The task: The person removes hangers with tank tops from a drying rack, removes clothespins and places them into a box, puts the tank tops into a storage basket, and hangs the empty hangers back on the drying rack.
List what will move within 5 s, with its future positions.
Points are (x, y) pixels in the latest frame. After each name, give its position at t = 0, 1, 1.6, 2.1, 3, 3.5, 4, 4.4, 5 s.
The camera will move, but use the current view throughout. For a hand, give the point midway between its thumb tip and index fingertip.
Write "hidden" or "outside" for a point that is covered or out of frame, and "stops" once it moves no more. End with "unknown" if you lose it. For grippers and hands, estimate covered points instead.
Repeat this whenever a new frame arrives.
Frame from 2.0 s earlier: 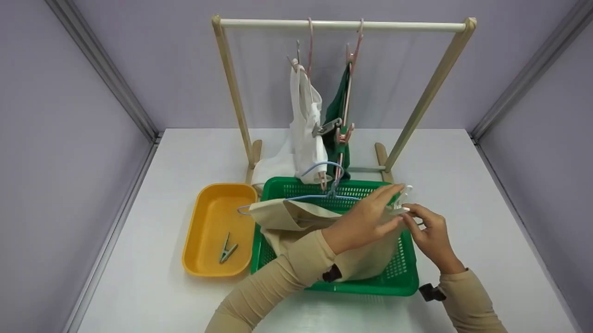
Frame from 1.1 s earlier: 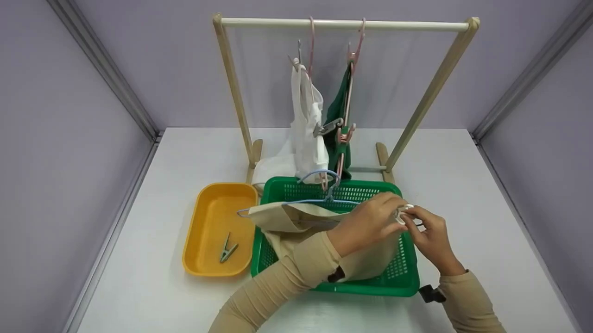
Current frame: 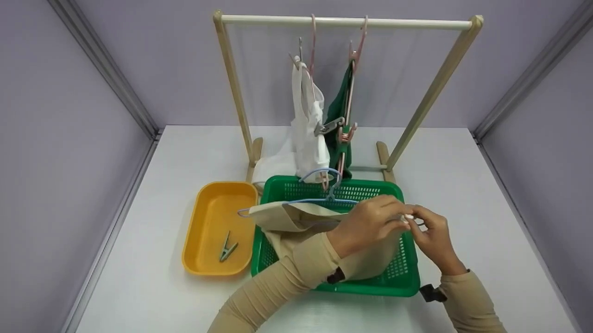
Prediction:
white clothespin: (406, 218) (403, 222) (391, 225) (379, 225) (330, 230) (311, 228) (289, 227) (271, 221) (239, 211)
blue wire hanger: (329, 200) (330, 201) (335, 196) (337, 194) (340, 194) (342, 193) stops
left hand: (411, 217) (407, 221) (396, 224) (385, 225) (337, 234) (318, 233) (296, 230) (279, 224) (248, 214)

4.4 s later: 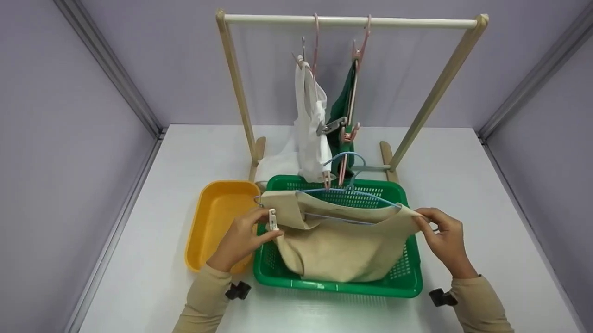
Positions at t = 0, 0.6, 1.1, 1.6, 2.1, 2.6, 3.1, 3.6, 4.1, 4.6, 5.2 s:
white clothespin: (273, 220) (241, 210) (240, 214) (235, 220) (241, 234) (241, 234) (241, 234) (241, 234) hidden hidden hidden
blue wire hanger: (349, 191) (348, 189) (349, 191) (349, 192) (348, 192) (347, 191) (347, 192) (347, 194) (341, 197) (337, 199) (320, 190)
left hand: (281, 223) (250, 213) (248, 216) (242, 218) (239, 220) (241, 217) (245, 209) (257, 200) (274, 201) (280, 205) (262, 200)

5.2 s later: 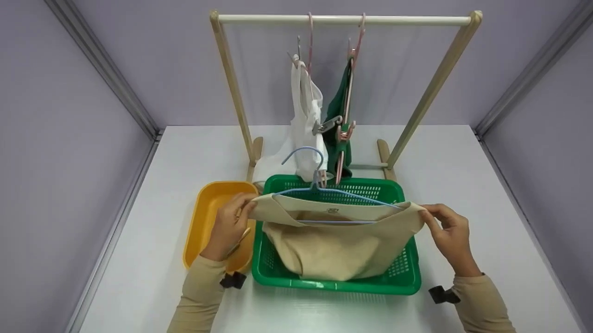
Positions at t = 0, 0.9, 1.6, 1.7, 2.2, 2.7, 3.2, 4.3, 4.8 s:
blue wire hanger: (317, 190) (322, 190) (329, 190) (329, 190) (333, 195) (337, 198) (345, 196) (392, 188) (402, 183)
left hand: (259, 200) (264, 202) (270, 201) (270, 202) (275, 205) (278, 206) (273, 201) (264, 196) (275, 210)
right hand: (418, 209) (414, 213) (419, 211) (419, 210) (410, 213) (405, 215) (413, 213) (457, 211) (463, 210)

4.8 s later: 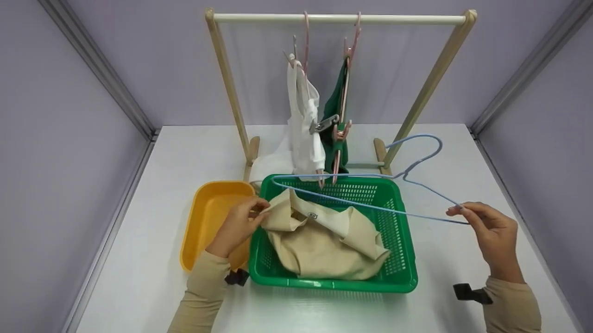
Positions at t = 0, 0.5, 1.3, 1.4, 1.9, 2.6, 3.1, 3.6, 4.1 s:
blue wire hanger: (398, 181) (403, 175) (427, 159) (436, 152) (467, 130) (449, 115) (436, 98) (444, 83) (428, 87)
left hand: (272, 210) (284, 233) (273, 220) stops
right hand: (458, 208) (459, 206) (473, 200) (477, 197) (499, 193) (501, 185) (483, 165) (478, 149) (458, 146)

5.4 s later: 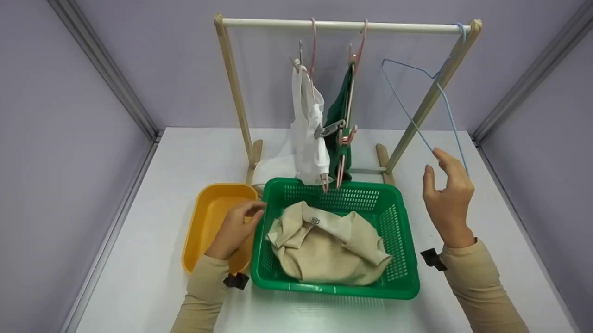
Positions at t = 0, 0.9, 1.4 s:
right hand: (430, 157) (361, 158) (341, 148)

